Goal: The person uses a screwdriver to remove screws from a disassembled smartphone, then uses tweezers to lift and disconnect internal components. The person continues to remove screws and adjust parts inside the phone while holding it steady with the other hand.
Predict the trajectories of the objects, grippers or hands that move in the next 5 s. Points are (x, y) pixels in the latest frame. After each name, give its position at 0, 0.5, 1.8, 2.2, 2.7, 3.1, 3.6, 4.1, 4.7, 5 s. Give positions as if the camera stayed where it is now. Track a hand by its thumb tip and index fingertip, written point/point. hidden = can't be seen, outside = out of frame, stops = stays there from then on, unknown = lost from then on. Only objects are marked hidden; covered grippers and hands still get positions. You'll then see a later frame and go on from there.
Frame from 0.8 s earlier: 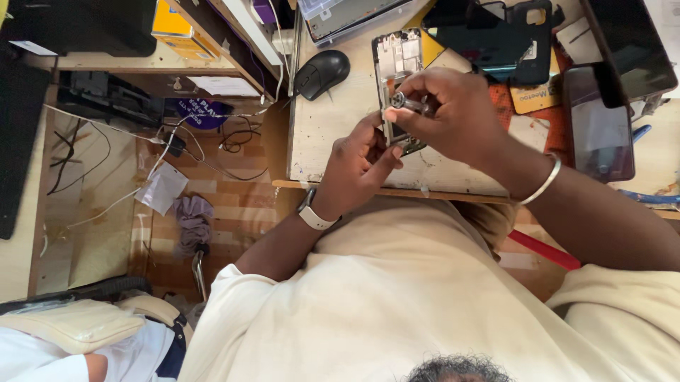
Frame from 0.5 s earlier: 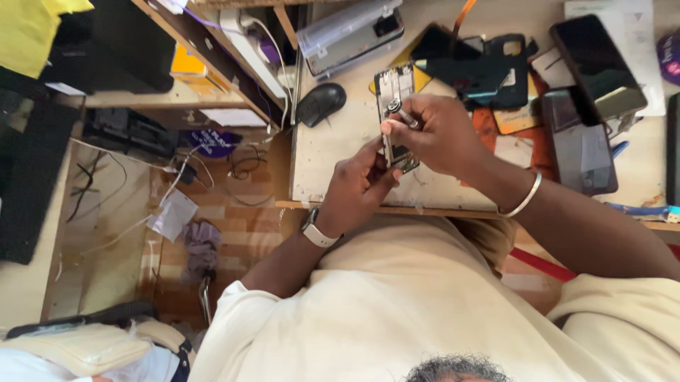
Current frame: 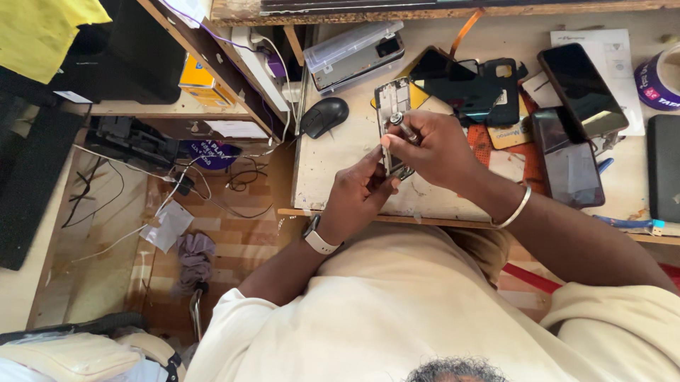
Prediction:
disassembled smartphone: (395, 129) (391, 145) (383, 148) (382, 147) (380, 148) (376, 148) (382, 154) (376, 148) stops
silver precision screwdriver: (405, 127) (393, 180) (391, 167) (389, 170) (387, 173) (382, 178) (389, 171) (402, 160) (396, 157) (396, 163)
left hand: (397, 179)/(391, 139) (376, 169)/(379, 152) (367, 158)/(382, 160) (363, 157)/(380, 159) (363, 157)/(377, 159) (361, 156)/(374, 156) (368, 163)/(383, 165) (354, 151)/(376, 155) stops
right hand: (386, 140)/(398, 140) (392, 179)/(388, 165) (388, 168)/(387, 154) (386, 172)/(380, 155) (383, 172)/(382, 159) (385, 175)/(388, 167) (389, 164)/(396, 153) (395, 171)/(391, 153) stops

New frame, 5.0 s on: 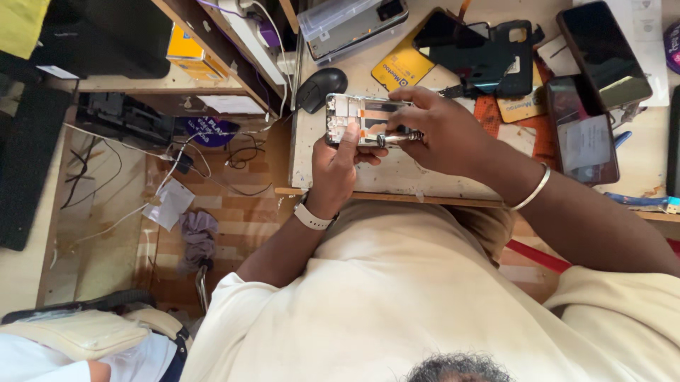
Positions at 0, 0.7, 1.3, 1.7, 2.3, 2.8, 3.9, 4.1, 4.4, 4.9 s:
silver precision screwdriver: (398, 138) (396, 147) (403, 144) (414, 124) (410, 129) (410, 139) (414, 130) (419, 130) (418, 132) (416, 122)
left hand: (351, 124)/(374, 129) (355, 122)/(375, 125) (366, 128)/(380, 130) (359, 122)/(381, 126) stops
right hand: (401, 146)/(391, 127) (400, 138)/(401, 128) (411, 142)/(413, 126) (408, 140)/(401, 118) (402, 145)/(410, 130) (412, 140)/(407, 122) (417, 133)/(413, 127) (420, 133)/(416, 125) (406, 144)/(410, 127) (398, 142)/(405, 125)

